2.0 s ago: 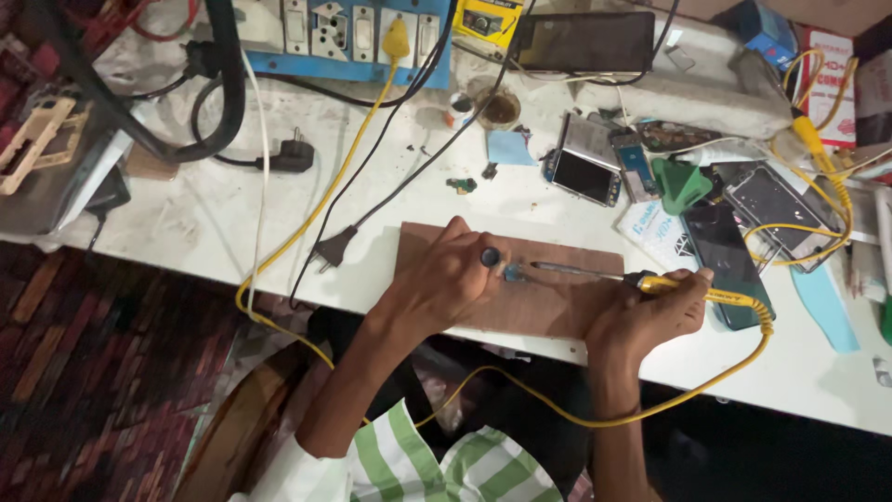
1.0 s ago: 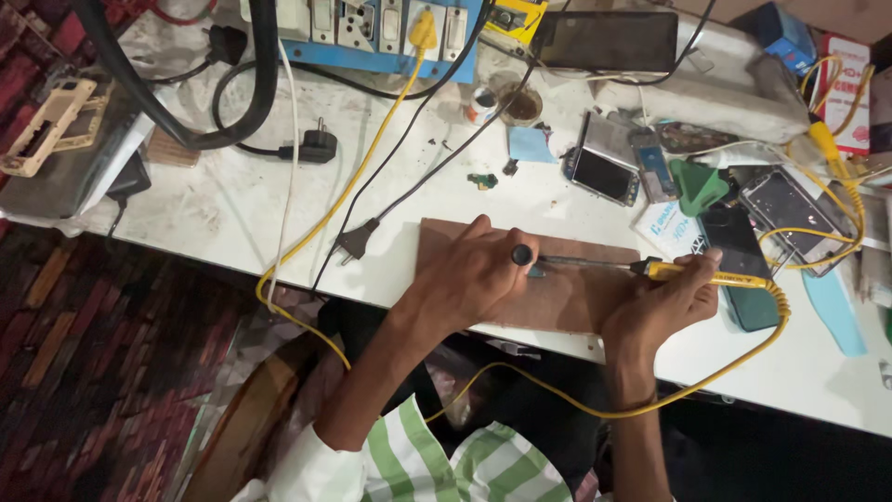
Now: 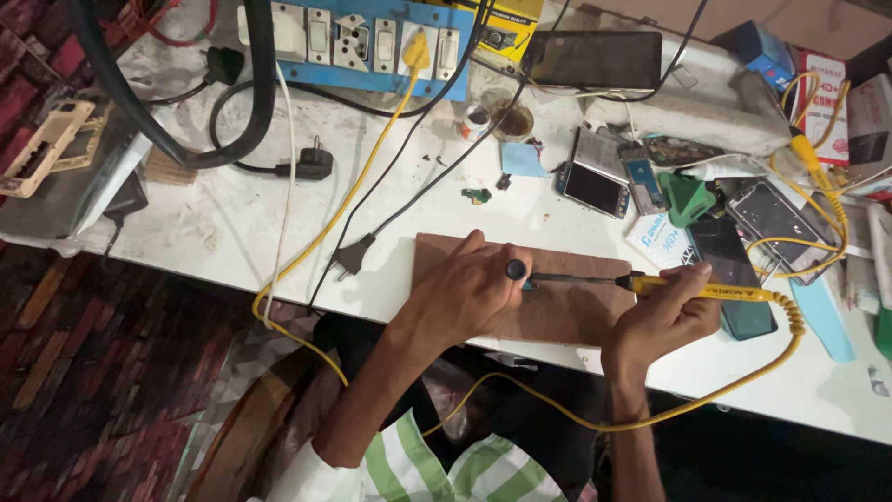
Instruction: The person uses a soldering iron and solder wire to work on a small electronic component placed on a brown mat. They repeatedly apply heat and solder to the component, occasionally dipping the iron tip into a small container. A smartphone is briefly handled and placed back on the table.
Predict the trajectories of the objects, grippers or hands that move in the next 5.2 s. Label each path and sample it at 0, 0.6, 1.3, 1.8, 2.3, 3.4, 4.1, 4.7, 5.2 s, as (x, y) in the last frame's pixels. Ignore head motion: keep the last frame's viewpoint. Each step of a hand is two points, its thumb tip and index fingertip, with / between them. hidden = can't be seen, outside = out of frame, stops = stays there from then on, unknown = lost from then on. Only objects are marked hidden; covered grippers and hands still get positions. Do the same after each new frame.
yellow soldering iron: (645, 284) (638, 270) (596, 248) (599, 247) (601, 251) (611, 255) (605, 261) (620, 274) (698, 255)
right hand: (706, 272)/(661, 285) (696, 243)/(653, 267) (585, 224)/(590, 241) (591, 229)/(592, 246) (592, 238)/(587, 250) (596, 253)/(600, 249) (584, 262)/(608, 251) (611, 266)/(625, 271) (725, 266)/(726, 254)

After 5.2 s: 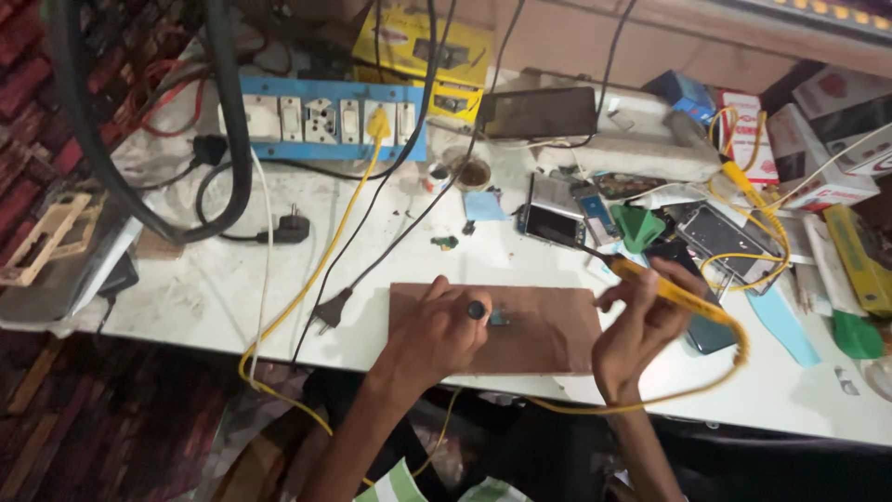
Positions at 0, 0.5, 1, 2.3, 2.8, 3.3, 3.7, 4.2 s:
yellow soldering iron: (630, 272) (542, 200) (533, 201) (517, 210) (528, 221) (524, 223) (625, 264) (618, 312)
small screwdriver with black cap: (477, 311) (477, 313) (477, 314) (480, 320) stops
right hand: (651, 278)/(653, 269) (543, 198)/(542, 191) (537, 205)/(535, 199) (518, 223)/(512, 204) (523, 232)/(516, 212) (522, 233)/(515, 216) (665, 270)/(636, 269) (658, 296)/(638, 307)

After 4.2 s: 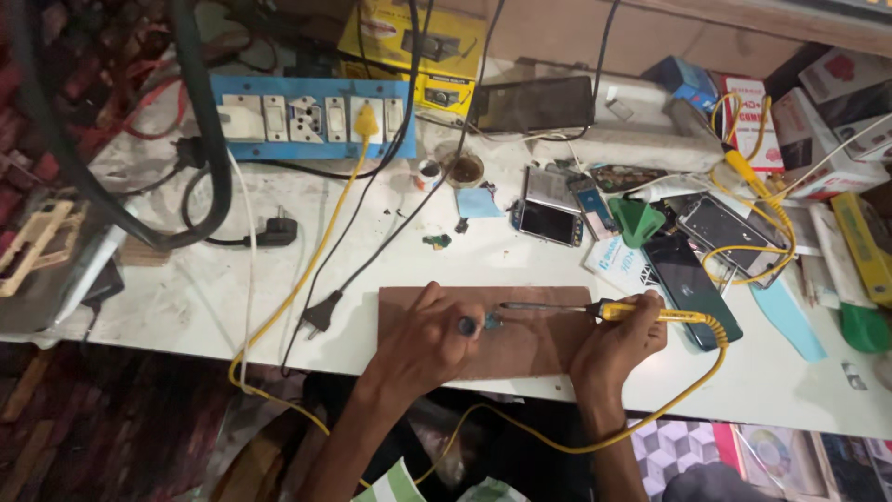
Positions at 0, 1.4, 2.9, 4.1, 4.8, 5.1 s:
yellow soldering iron: (613, 311) (604, 309) (601, 313) (605, 314) (598, 312) (578, 295)
left hand: (474, 327)/(467, 322) (476, 319)/(476, 310) stops
right hand: (655, 295)/(634, 305) (644, 289)/(615, 307) (641, 296)/(614, 311) (651, 298)/(622, 314) (643, 295)/(612, 309) (610, 262)/(591, 283)

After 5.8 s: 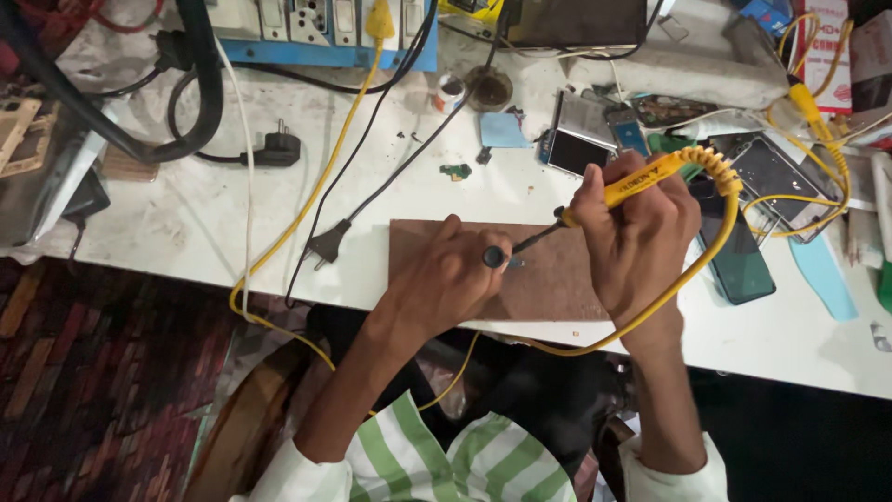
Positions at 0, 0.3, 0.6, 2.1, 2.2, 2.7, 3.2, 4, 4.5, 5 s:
yellow soldering iron: (594, 206) (593, 209) (579, 213) (597, 233) (593, 231) (606, 244) (613, 277) (649, 224) (640, 226) (629, 222)
small screwdriver with black cap: (495, 258) (494, 258) (492, 256) (487, 259) (490, 258) (494, 264) (494, 265) (493, 270) (494, 252) (484, 237)
right hand: (583, 176)/(597, 200) (582, 176)/(592, 201) (561, 193)/(579, 205) (582, 223)/(611, 240) (576, 225)/(605, 240) (584, 237)/(602, 252) (600, 267)/(610, 270) (656, 224)/(664, 213) (654, 228)/(657, 222) (649, 222)/(645, 219)

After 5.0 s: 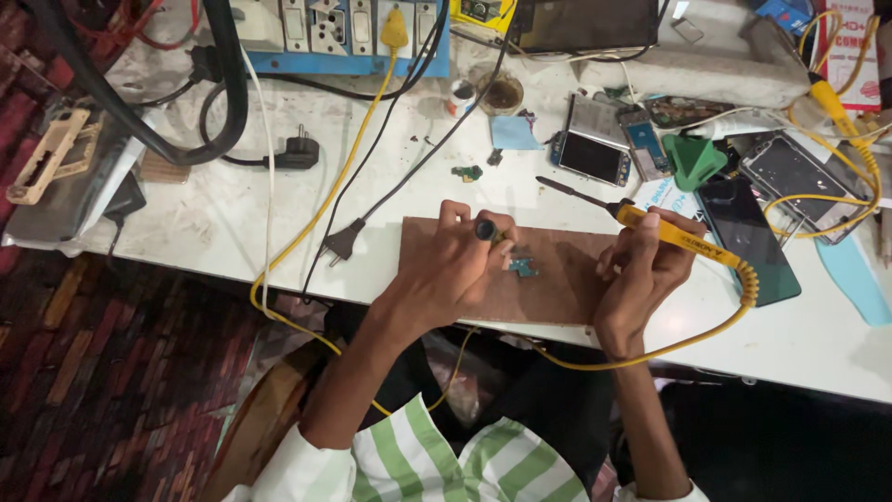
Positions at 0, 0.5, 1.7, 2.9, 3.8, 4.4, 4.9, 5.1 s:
yellow soldering iron: (637, 219) (630, 220) (629, 220) (642, 233) (646, 234) (651, 221) (589, 122) (567, 125)
small screwdriver with black cap: (491, 233) (505, 241) (493, 244) (475, 238) (476, 242) (482, 249) (494, 251) (494, 255)
left hand: (505, 250)/(498, 249) (513, 254)/(514, 249) (505, 254)/(501, 247) (490, 250)/(484, 230) (490, 257)/(478, 256) (493, 258)/(488, 258) (503, 259)/(499, 261) (500, 267)/(498, 264)
right hand: (656, 217)/(653, 215) (646, 217)/(645, 217) (644, 215)/(643, 216) (675, 226)/(660, 234) (683, 227)/(665, 237) (676, 221)/(668, 220) (582, 123)/(579, 109) (565, 132)/(558, 113)

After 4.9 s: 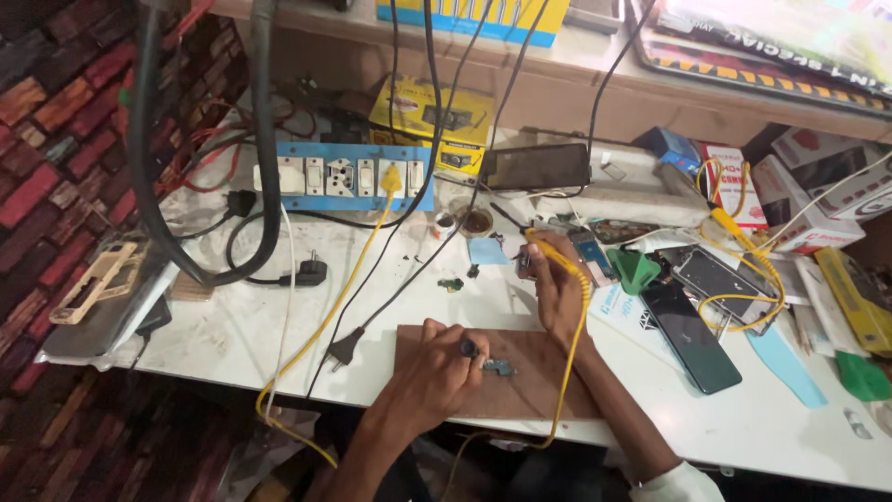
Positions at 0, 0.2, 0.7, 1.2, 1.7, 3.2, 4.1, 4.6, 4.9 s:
yellow soldering iron: (539, 244) (522, 247) (520, 255) (521, 254) (521, 253) (648, 336) (614, 340) stops
left hand: (480, 357)/(477, 359) (478, 363)/(476, 360) (474, 366)/(468, 361) (474, 359)/(467, 359) (472, 356)/(462, 353) (474, 363)/(467, 362) (472, 349)/(467, 342) stops
right hand: (534, 245)/(531, 234) (521, 252)/(515, 239) (513, 260)/(511, 244) (515, 258)/(512, 240) (516, 259)/(513, 239) (700, 334)/(658, 333) (644, 319)/(624, 339) (649, 320)/(629, 336) (655, 326)/(633, 339)

